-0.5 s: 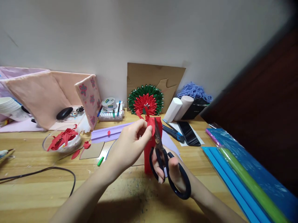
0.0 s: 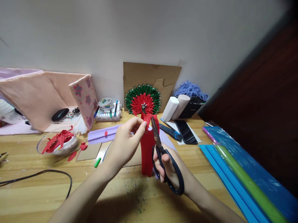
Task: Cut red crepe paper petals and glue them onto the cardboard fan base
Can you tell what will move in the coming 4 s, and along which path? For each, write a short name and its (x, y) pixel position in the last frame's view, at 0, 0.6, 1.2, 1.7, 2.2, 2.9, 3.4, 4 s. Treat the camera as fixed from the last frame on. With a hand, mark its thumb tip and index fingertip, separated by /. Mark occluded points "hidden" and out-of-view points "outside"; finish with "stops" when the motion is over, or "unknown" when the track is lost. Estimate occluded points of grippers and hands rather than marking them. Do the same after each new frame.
black-handled scissors: (159, 148) (160, 150) (186, 135) (180, 123) (161, 125) (141, 137) stops
folded red crepe paper strip: (148, 147) (149, 146) (171, 135) (140, 123) stops
small red crepe paper petal: hidden (147, 122) (172, 109) (155, 115) (137, 124) (133, 120) (137, 121) (135, 119)
left hand: (148, 123)/(146, 132) (147, 123)/(146, 133) (171, 108)/(168, 118) (156, 113)/(153, 119) (139, 126)/(138, 125) (135, 122)/(132, 125) (138, 123)/(136, 127) (136, 121)/(134, 126)
right hand: (165, 156)/(153, 160) (176, 156)/(153, 162) (214, 143)/(173, 148) (187, 120)/(169, 129) (142, 125)/(144, 128) (147, 135)/(127, 146) (143, 135)/(133, 149) (146, 138)/(130, 148)

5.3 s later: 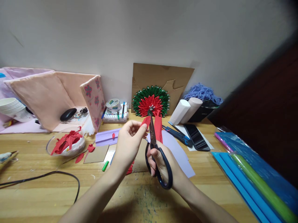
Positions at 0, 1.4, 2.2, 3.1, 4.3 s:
small red crepe paper petal: (146, 122) (138, 125) (139, 126) (135, 123) (137, 123)
left hand: (149, 123)/(146, 128) (142, 121)/(139, 127) (142, 123)/(139, 129) (139, 121)/(138, 127) (141, 122)/(140, 129)
right hand: (151, 149)/(147, 155) (162, 151)/(149, 162) (165, 152)/(148, 163) (149, 156)/(152, 164) (148, 155)/(151, 161)

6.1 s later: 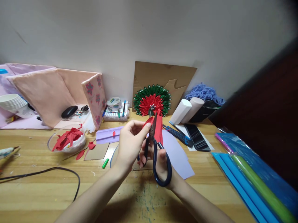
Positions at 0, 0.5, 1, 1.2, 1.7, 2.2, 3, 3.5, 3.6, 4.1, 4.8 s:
black-handled scissors: (153, 141) (154, 142) (154, 143) (153, 143) (183, 151) (185, 161) stops
small red crepe paper petal: (149, 122) (151, 123) (150, 122) (148, 120) (153, 128) (169, 141) (169, 146) (168, 147) (169, 148) (167, 147) (173, 147)
left hand: (152, 123)/(148, 127) (154, 125)/(151, 130) (152, 124)/(150, 126) (148, 122)/(147, 123) (156, 131)/(155, 126) (169, 143)/(173, 141) (170, 144)/(172, 146) (170, 146)/(171, 145) (170, 147)/(172, 145) (166, 145)/(168, 141) (170, 151)/(177, 147)
right hand: (164, 150)/(142, 151) (162, 154)/(144, 149) (154, 156)/(143, 147) (150, 153)/(144, 148) (178, 152)/(184, 155) (175, 142)/(171, 140) (172, 148)/(169, 148) (174, 150)/(171, 149) (174, 150)/(172, 149) (175, 149)/(171, 148) (177, 146)/(172, 144)

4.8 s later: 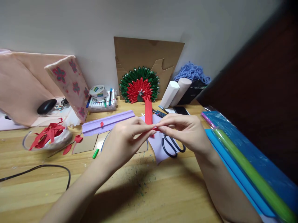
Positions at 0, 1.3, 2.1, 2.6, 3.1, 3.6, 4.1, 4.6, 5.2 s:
small red crepe paper petal: (156, 129) (155, 129) (156, 130) (158, 128) (157, 129) (156, 130) (156, 130) (155, 128) (153, 123)
left hand: (153, 133)/(160, 129) (153, 131)/(156, 130) (155, 132)/(158, 128) (153, 134)/(160, 129) (154, 134)/(158, 132) (152, 133)/(159, 130) (155, 134)/(158, 130) (154, 131)/(158, 129) (153, 121)/(150, 124)
right hand: (160, 128)/(155, 127) (158, 130)/(157, 129) (160, 131)/(159, 130) (160, 129)/(161, 127) (162, 131)/(160, 132) (161, 132)/(160, 133) (160, 133)/(158, 136) (160, 129)/(158, 131) (162, 127)/(158, 128)

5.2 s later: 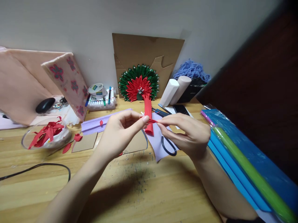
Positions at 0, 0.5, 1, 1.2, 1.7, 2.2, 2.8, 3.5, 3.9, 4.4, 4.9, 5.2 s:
small red crepe paper petal: (152, 121) (147, 123) (149, 122) (149, 122) (148, 121) (146, 120) (144, 121) (143, 119) (144, 119) (146, 119) (142, 120) (142, 120)
left hand: (152, 119)/(150, 122) (150, 119)/(150, 125) (149, 118)/(147, 127) (148, 117)/(146, 129) (147, 117)/(147, 128) (153, 120)/(152, 124) (152, 121)/(150, 128) (149, 118)/(148, 123) (148, 119)/(148, 119) (146, 115)/(147, 117) (151, 118)/(149, 122) (151, 119)/(148, 123)
right hand: (161, 126)/(157, 126) (157, 130)/(151, 129) (157, 127)/(154, 129) (155, 128)/(153, 128) (156, 129)/(153, 125) (156, 127)/(154, 125) (156, 125)/(155, 126) (154, 127)/(153, 128) (153, 126)/(152, 127) (153, 124)/(152, 124) (153, 124)/(150, 124) (154, 128)/(150, 124)

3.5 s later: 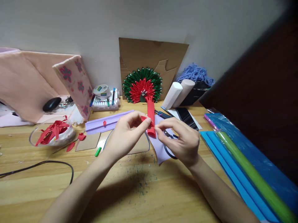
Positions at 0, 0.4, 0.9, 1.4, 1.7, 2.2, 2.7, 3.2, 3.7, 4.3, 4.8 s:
left hand: (153, 120)/(152, 125) (153, 120)/(152, 121) (151, 117)/(151, 119) (155, 120)/(153, 123) (155, 121)/(152, 125) (157, 121)/(153, 125) (152, 118)/(150, 126) (154, 120)/(151, 127) (147, 116)/(144, 123) (149, 125)/(149, 122) (144, 125)/(147, 124)

